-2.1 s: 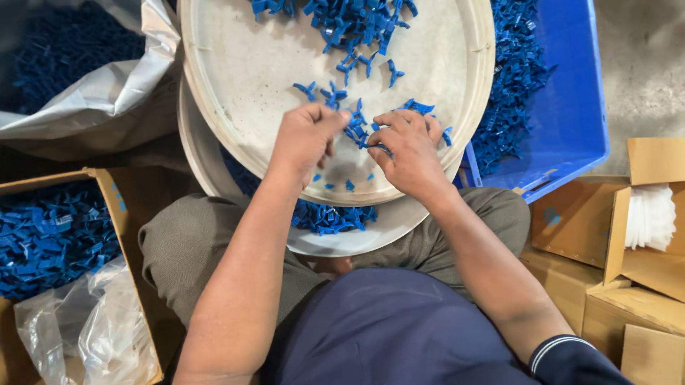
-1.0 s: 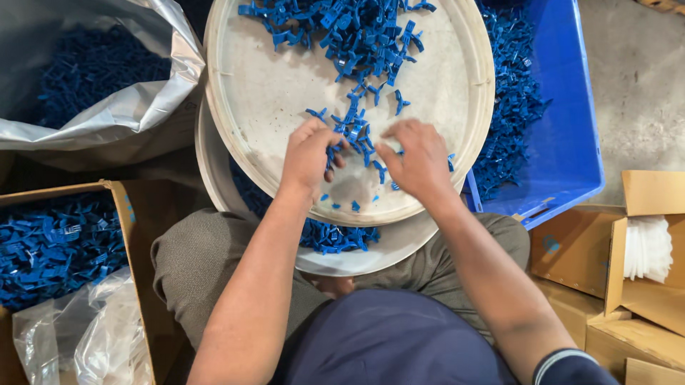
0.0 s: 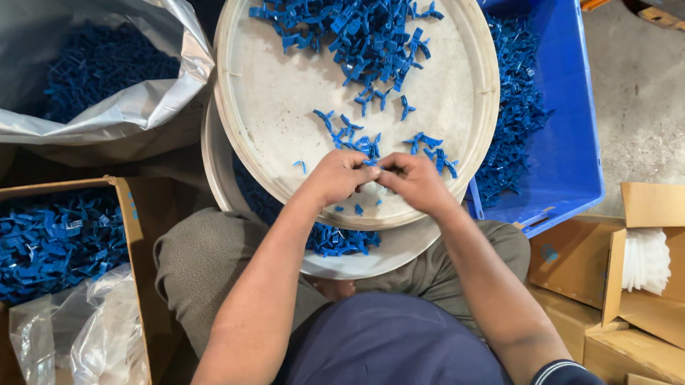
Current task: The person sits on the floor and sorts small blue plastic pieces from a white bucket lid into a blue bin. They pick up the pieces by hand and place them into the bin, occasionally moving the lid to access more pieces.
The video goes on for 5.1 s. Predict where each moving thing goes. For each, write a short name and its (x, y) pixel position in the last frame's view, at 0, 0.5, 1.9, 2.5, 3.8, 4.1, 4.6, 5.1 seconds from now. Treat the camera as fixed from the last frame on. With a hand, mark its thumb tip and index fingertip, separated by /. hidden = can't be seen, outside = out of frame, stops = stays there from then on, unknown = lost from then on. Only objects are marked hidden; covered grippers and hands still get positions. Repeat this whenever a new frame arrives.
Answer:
handful of blue plastic pieces: (330, 137) (332, 135) (322, 143) hidden (340, 154) (332, 145) (333, 140) (330, 145)
left hand: (378, 167)/(373, 175) (340, 120)/(338, 110) (324, 123)/(323, 125) (354, 131)/(346, 142) (342, 137)/(340, 137) (362, 143)/(354, 144) (353, 135)/(350, 145) (333, 116)/(334, 121)
right hand: (381, 172)/(379, 169) (384, 159)/(389, 149) (409, 154)/(414, 146) (365, 156)/(368, 145) (369, 134)/(362, 118) (368, 140)/(369, 120) (418, 134)/(418, 119) (455, 145)/(455, 141)

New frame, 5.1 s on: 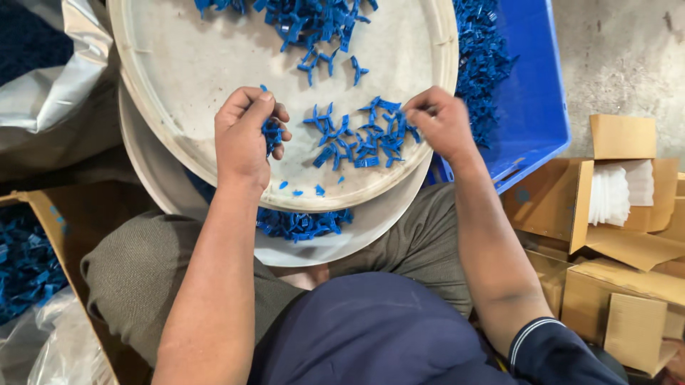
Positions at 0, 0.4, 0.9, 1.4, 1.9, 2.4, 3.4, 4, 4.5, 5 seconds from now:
handful of blue plastic pieces: (271, 130) (270, 135) (271, 136) (282, 140) (307, 151) (291, 145) (285, 138) (307, 139) (285, 140) (260, 106)
cluster of blue plastic clips: (353, 142) (353, 142) (353, 142) (353, 142) (353, 142) (353, 142) (353, 142) (353, 142) (353, 142) (305, 168)
left hand: (268, 95)/(270, 102) (272, 109)/(273, 103) (269, 101)/(267, 117) (294, 118)/(290, 115) (327, 143)/(323, 148) (292, 122)/(292, 128) (286, 107)/(287, 119) (325, 135)/(313, 142) (276, 107)/(284, 111) (246, 78)/(255, 88)
right hand: (414, 107)/(413, 102) (396, 127)/(397, 115) (407, 121)/(405, 107) (385, 139)/(384, 126) (329, 156)/(333, 140) (332, 125)/(346, 115) (302, 83)/(309, 62) (318, 119)/(325, 125) (367, 109)/(374, 87) (305, 165)/(304, 139)

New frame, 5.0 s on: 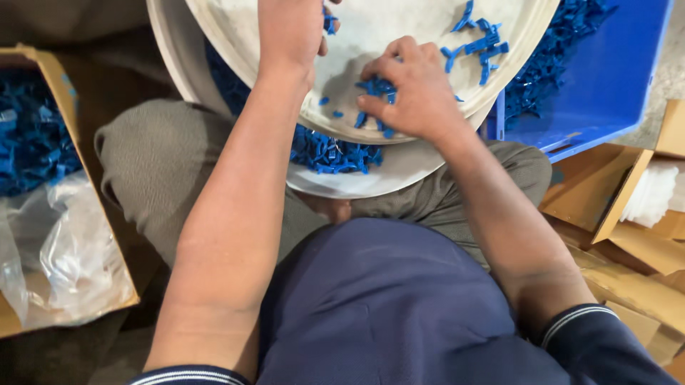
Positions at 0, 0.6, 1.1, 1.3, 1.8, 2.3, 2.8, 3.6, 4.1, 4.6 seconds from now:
handful of blue plastic pieces: (329, 21) (321, 24) (320, 20) (320, 19) (328, 12) (325, 16) (328, 14) (333, 17) (333, 13) (333, 5)
cluster of blue plastic clips: (378, 94) (370, 125) (385, 146) hidden hidden hidden hidden hidden hidden hidden
small bunch of blue plastic clips: (482, 48) (482, 48) (482, 48) (482, 48) (391, 81) (368, 93) (382, 110) hidden hidden hidden
three-pronged blue plastic piece: (466, 18) (466, 18) (466, 18) (466, 18) (468, 59) (461, 55) (461, 55) (451, 66) hidden hidden
few blue plastic clips: hidden hidden (345, 98) (345, 98) (345, 98) (345, 98) (345, 98) (345, 98) (331, 101) (374, 134)
right hand: (362, 103)/(367, 73) (365, 147)/(368, 117) (390, 168)/(381, 154) (429, 82)/(442, 51) (374, 104)/(394, 62) (363, 105)/(371, 70) (381, 122)/(379, 100) (420, 70)/(430, 51) (350, 111)/(340, 90) (386, 138)/(377, 125)

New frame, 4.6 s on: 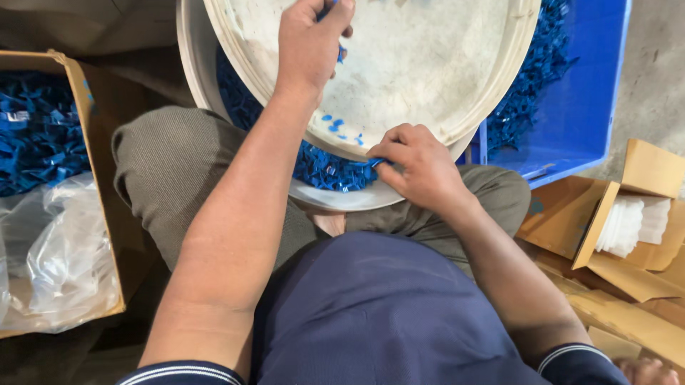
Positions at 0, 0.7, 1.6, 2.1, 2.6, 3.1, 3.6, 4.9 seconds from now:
handful of blue plastic pieces: (339, 48) (322, 59) (314, 85) (322, 80) (329, 74) (338, 68) (329, 99) hidden
loose batch of blue plastic pieces: hidden hidden hidden (415, 52) (376, 107) (389, 57) stops
left hand: (347, 10)/(346, 28) (327, 25)/(329, 42) (331, 97)/(320, 72) unknown
right hand: (381, 168)/(373, 155) (406, 170)/(401, 157) (428, 94)/(449, 61) (393, 105)/(403, 71) (392, 141)/(391, 122) (433, 115)/(447, 83) (420, 109)/(426, 83) (423, 115)/(422, 109)

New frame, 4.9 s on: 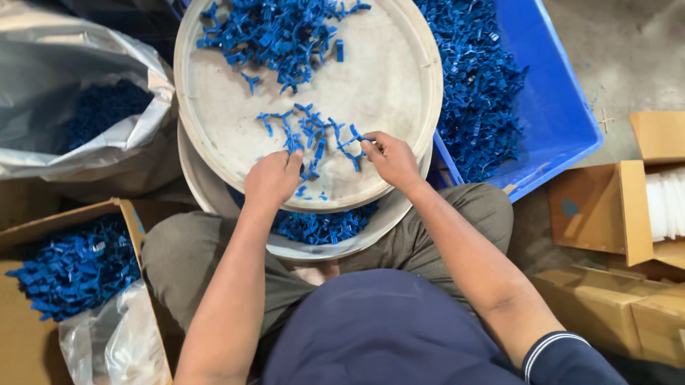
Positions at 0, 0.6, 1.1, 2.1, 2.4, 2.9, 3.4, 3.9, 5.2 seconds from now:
handful of blue plastic pieces: hidden hidden hidden (336, 159) (342, 166) (340, 176) (318, 174) (294, 171) hidden
left hand: (299, 151)/(292, 167) (333, 174)/(328, 188) (349, 187)/(335, 195) (341, 139)/(341, 142) (348, 146)/(348, 152) (353, 159)/(354, 157) (333, 144)/(333, 151) (295, 155)/(297, 150) (339, 166)/(333, 172)
right hand: (363, 147)/(365, 140) (361, 145)/(351, 138) (346, 157)/(337, 154) (356, 157)/(349, 136) (360, 145)/(349, 133) (369, 153)/(359, 134) (370, 138)/(374, 138) (372, 133)/(373, 125) (334, 155)/(338, 142)

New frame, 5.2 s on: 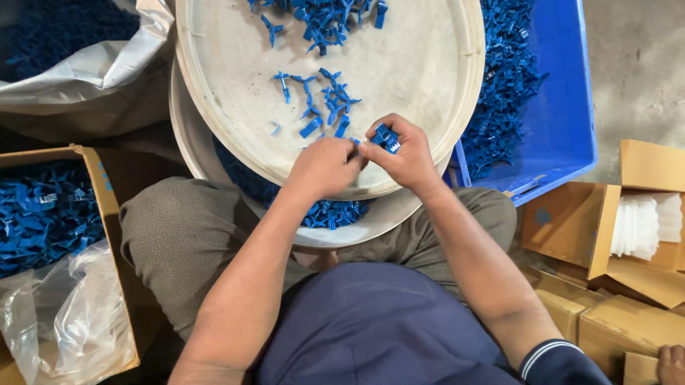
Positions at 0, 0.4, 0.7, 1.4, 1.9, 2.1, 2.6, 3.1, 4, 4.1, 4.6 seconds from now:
handful of blue plastic pieces: hidden (299, 109) (301, 118) (311, 111) (312, 112) (311, 111) (354, 137) (339, 129) stops
fistful of blue plastic clips: (385, 138) (412, 130) (360, 156) (362, 202) hidden hidden hidden hidden hidden hidden hidden
left hand: (364, 158)/(353, 162) (292, 88)/(293, 91) (296, 84)/(293, 84) (299, 86)/(306, 95) (301, 86)/(306, 97) (302, 84)/(305, 93) (376, 132)/(367, 133) (353, 113)/(355, 112) (383, 130)/(380, 136) (374, 124)/(369, 130) (332, 99)/(336, 101)
right hand: (363, 146)/(370, 133) (388, 136)/(398, 129) (359, 160)/(356, 146) (361, 210)/(354, 200) (363, 134)/(353, 122) (353, 129)/(343, 116) (376, 145)/(377, 139) (393, 150)/(401, 137) (385, 162)/(390, 143) (390, 159)/(398, 143) (383, 152)/(390, 138)

